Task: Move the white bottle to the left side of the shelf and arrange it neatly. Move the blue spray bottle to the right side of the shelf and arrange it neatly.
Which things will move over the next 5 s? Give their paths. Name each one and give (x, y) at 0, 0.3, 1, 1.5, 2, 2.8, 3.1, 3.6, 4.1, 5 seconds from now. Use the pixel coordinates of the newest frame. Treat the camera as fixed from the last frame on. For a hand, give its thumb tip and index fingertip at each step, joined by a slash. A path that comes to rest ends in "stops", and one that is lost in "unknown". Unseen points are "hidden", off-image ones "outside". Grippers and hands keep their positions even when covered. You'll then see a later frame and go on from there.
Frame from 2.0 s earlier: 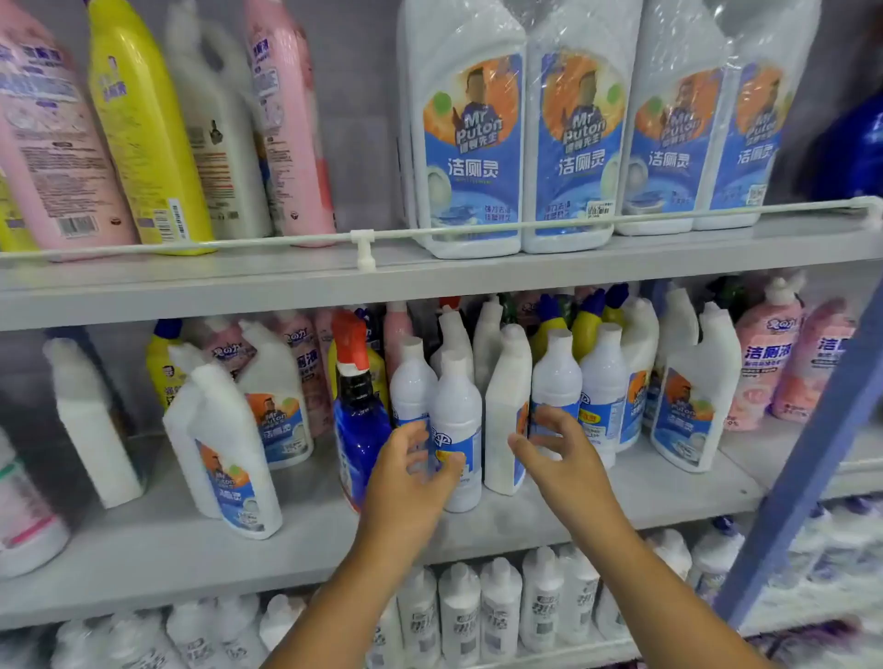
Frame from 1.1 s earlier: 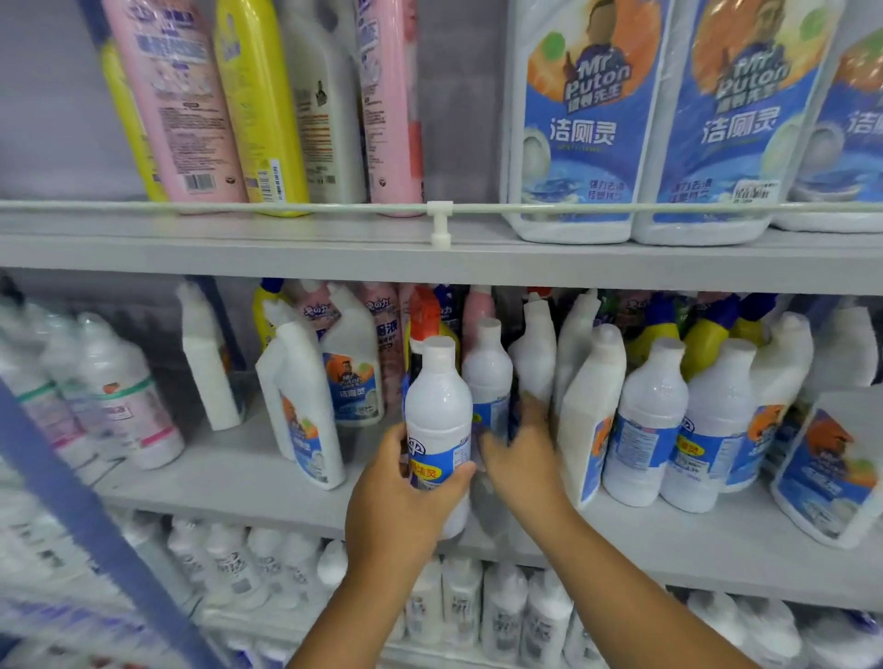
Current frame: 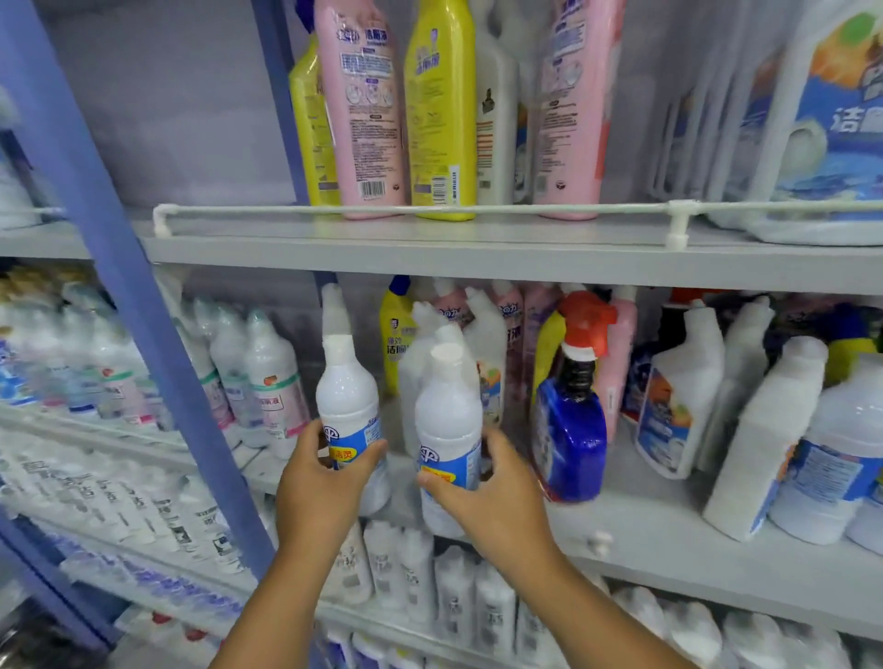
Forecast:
white round bottle with blue label: (350, 421) (344, 401) stops
white round bottle with blue label: (448, 435) (401, 418) (407, 405) stops
blue spray bottle with red trigger: (571, 411) (571, 411) (571, 411) (570, 409) (544, 424) (547, 425) (546, 423) (545, 420) (551, 430) (541, 450)
white angled-neck cleaner bottle: (680, 393) (680, 393) (680, 393) (671, 372) (614, 396) (572, 390) stops
blue spray bottle with red trigger: (660, 345) (660, 345) (660, 345) (660, 345) (660, 345) (663, 371) (663, 374) (661, 391) (674, 451) (791, 489)
left hand: (382, 442)/(353, 427) (362, 423)/(338, 405) (535, 449)/(508, 409) (607, 411)/(568, 368) (583, 419)/(518, 373) (580, 418)/(520, 376) (579, 418)/(519, 377) (580, 412)/(517, 377) (578, 449)/(514, 406) (564, 493)/(525, 444)
right hand: (421, 477)/(454, 430) (371, 445)/(409, 412) (611, 417)/(618, 405) (640, 397)/(677, 396) (606, 417)/(626, 397) (640, 386)/(713, 366) (649, 378)/(708, 361) (627, 394)/(673, 394) (660, 498)/(693, 456) (749, 528)/(770, 472)

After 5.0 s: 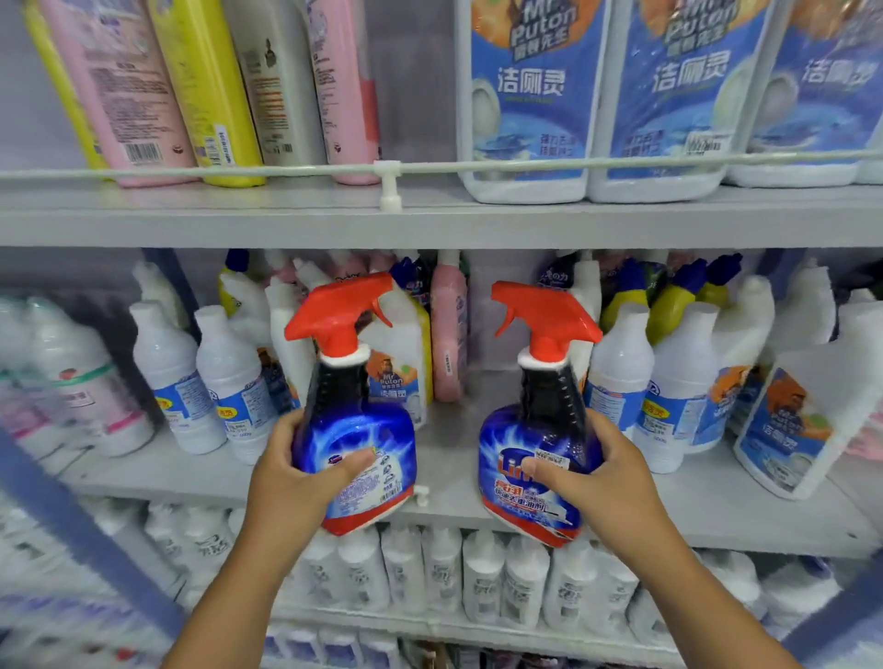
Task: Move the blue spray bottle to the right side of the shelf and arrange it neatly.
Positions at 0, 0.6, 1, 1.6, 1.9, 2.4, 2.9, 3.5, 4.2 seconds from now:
blue spray bottle with red trigger: (350, 421) (482, 560) outside outside outside outside outside outside outside
blue spray bottle with red trigger: (541, 430) outside outside outside outside outside outside outside outside
left hand: (372, 459)/(333, 417) (505, 629)/(464, 548) outside outside outside outside outside outside outside
right hand: (525, 469)/(549, 416) outside/(823, 626) outside outside outside outside outside outside outside

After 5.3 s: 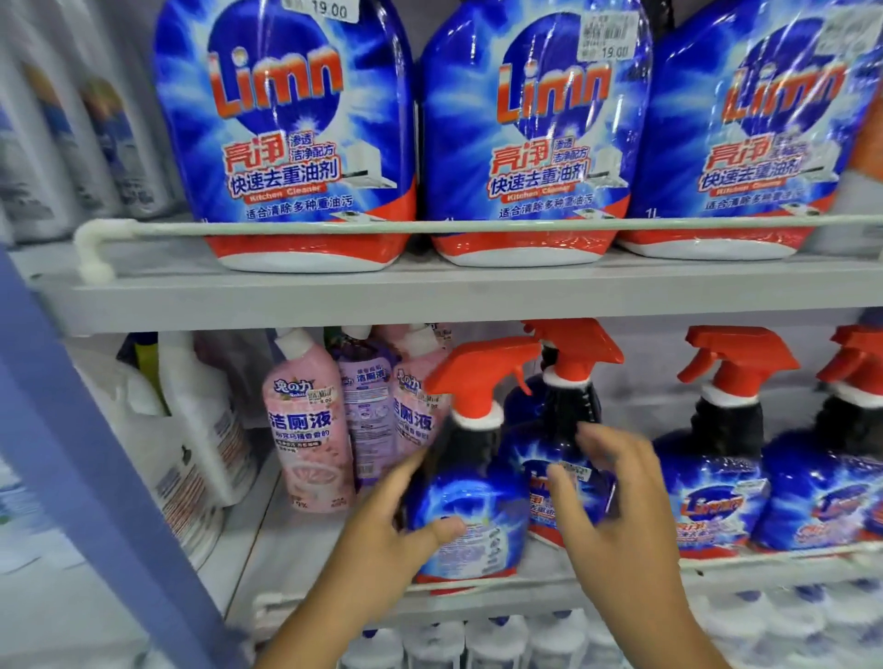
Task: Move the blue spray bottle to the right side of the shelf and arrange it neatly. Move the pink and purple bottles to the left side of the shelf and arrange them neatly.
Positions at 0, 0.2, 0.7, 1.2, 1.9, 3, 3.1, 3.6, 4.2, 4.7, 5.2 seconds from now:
blue spray bottle with red trigger: (469, 483) (501, 473) (536, 462) stops
pink toilet cleaner bottle: (308, 425) (308, 425) (304, 418) (303, 428) (306, 501) outside outside outside outside outside outside
pink toilet cleaner bottle: (418, 397) (418, 397) (418, 397) (418, 413) (431, 488) outside outside outside outside outside outside
left hand: (467, 531)/(443, 449) (502, 520)/(463, 437) (345, 431)/(279, 416) (331, 454)/(297, 447) (323, 576)/(273, 500) outside outside outside outside outside outside/(41, 668)
right hand: (549, 472)/(575, 424) (457, 483)/(504, 410) (471, 487)/(518, 441) (382, 405)/(415, 388) (364, 489)/(398, 452) outside outside outside outside outside outside/(212, 658)

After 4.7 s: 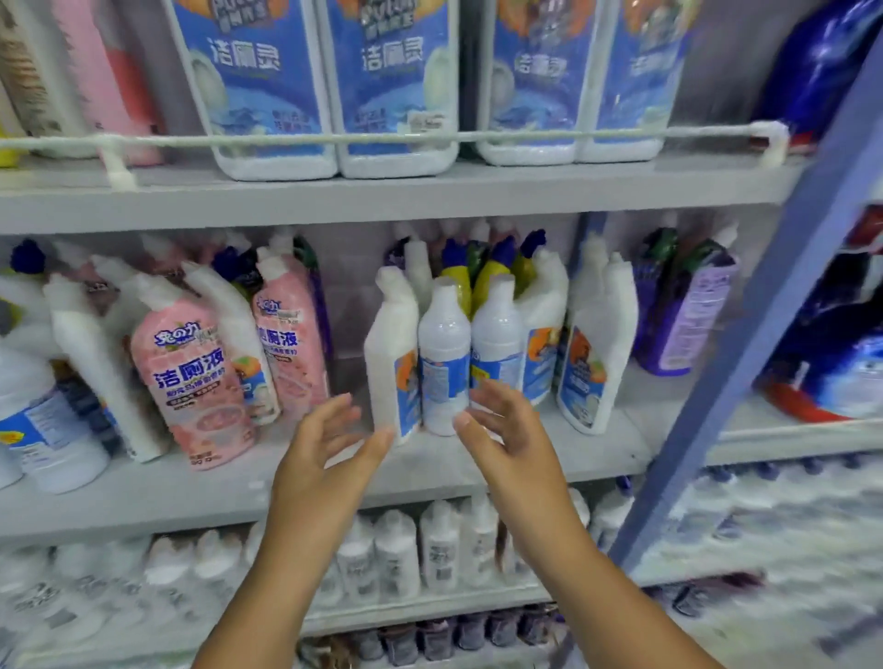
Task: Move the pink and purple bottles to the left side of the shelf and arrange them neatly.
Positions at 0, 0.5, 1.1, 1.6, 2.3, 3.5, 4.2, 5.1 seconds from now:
purple toilet cleaner bottle: (687, 306) (687, 306) (687, 306) (686, 311) (680, 312) (838, 459) (242, 656) (181, 413)
pink toilet cleaner bottle: hidden (743, 289) (743, 289) (719, 288) (733, 303) outside (490, 498) (318, 378)
left hand: (387, 424)/(354, 391) (871, 458)/(798, 413) (795, 346)/(757, 324) (722, 314)/(701, 303) (706, 338)/(691, 326) (869, 499)/(854, 472) outside/(231, 666) (200, 440)/(179, 418)
right hand: (459, 415)/(476, 380) outside/(879, 411) (808, 322)/(801, 319) (715, 285)/(707, 286) (714, 310)/(722, 303) outside (469, 513)/(470, 463) (303, 394)/(316, 367)

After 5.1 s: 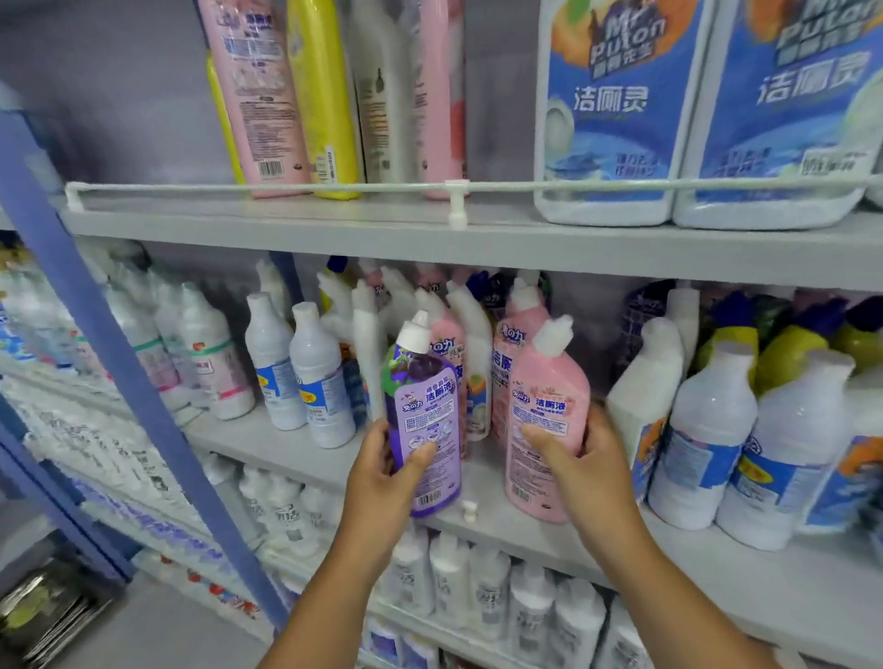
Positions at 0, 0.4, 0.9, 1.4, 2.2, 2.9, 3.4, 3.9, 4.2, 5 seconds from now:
purple toilet cleaner bottle: (422, 418) (428, 398) stops
pink toilet cleaner bottle: (546, 421) (522, 388) stops
left hand: (430, 446)/(418, 421) (429, 428)/(421, 396) (406, 484)/(387, 452) outside/(742, 635) outside outside outside outside outside outside
right hand: (526, 431)/(543, 406) (500, 398)/(527, 375) (519, 452)/(560, 429) outside outside outside outside outside outside outside

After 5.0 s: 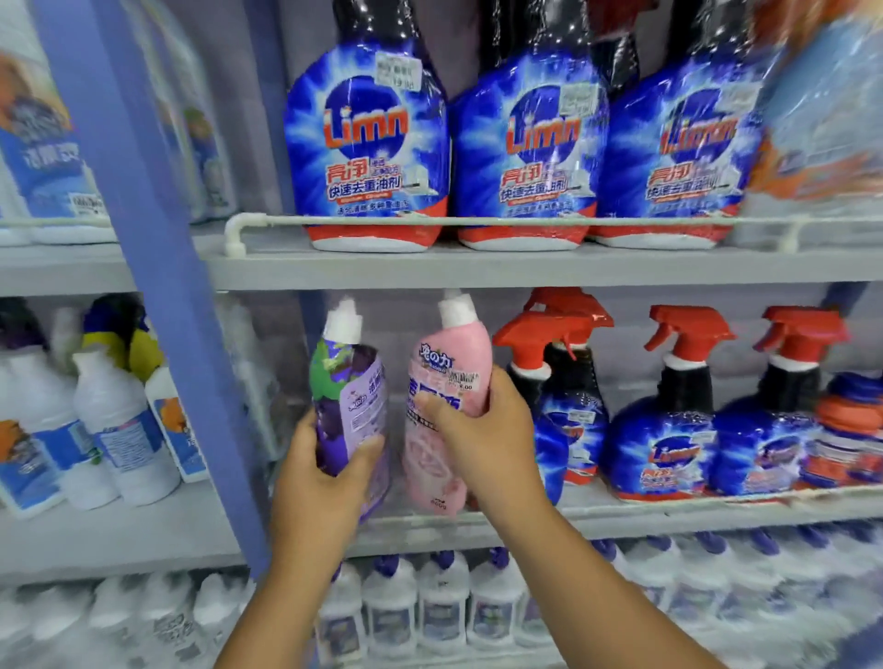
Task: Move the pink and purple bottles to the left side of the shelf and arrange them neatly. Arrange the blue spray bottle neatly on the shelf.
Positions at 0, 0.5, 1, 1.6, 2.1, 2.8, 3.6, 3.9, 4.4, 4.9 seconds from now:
blue spray bottle with red trigger: (535, 414) (535, 414) (535, 414) (535, 414) (535, 414) (535, 414) (535, 414) (535, 414) (524, 435) (445, 423)
purple toilet cleaner bottle: (350, 411) (209, 583) outside outside outside outside outside hidden hidden hidden
pink toilet cleaner bottle: (447, 407) (378, 514) outside outside outside outside outside hidden hidden hidden
left hand: (380, 438)/(350, 413) (246, 611)/(202, 569) outside outside outside outside outside (130, 628)/(165, 554) (493, 442)/(476, 403) (462, 411)/(448, 380)
right hand: (421, 402)/(446, 381) (355, 532)/(362, 484) outside outside outside outside outside/(31, 552) outside/(344, 608) (538, 449)/(577, 423) (554, 372)/(571, 347)

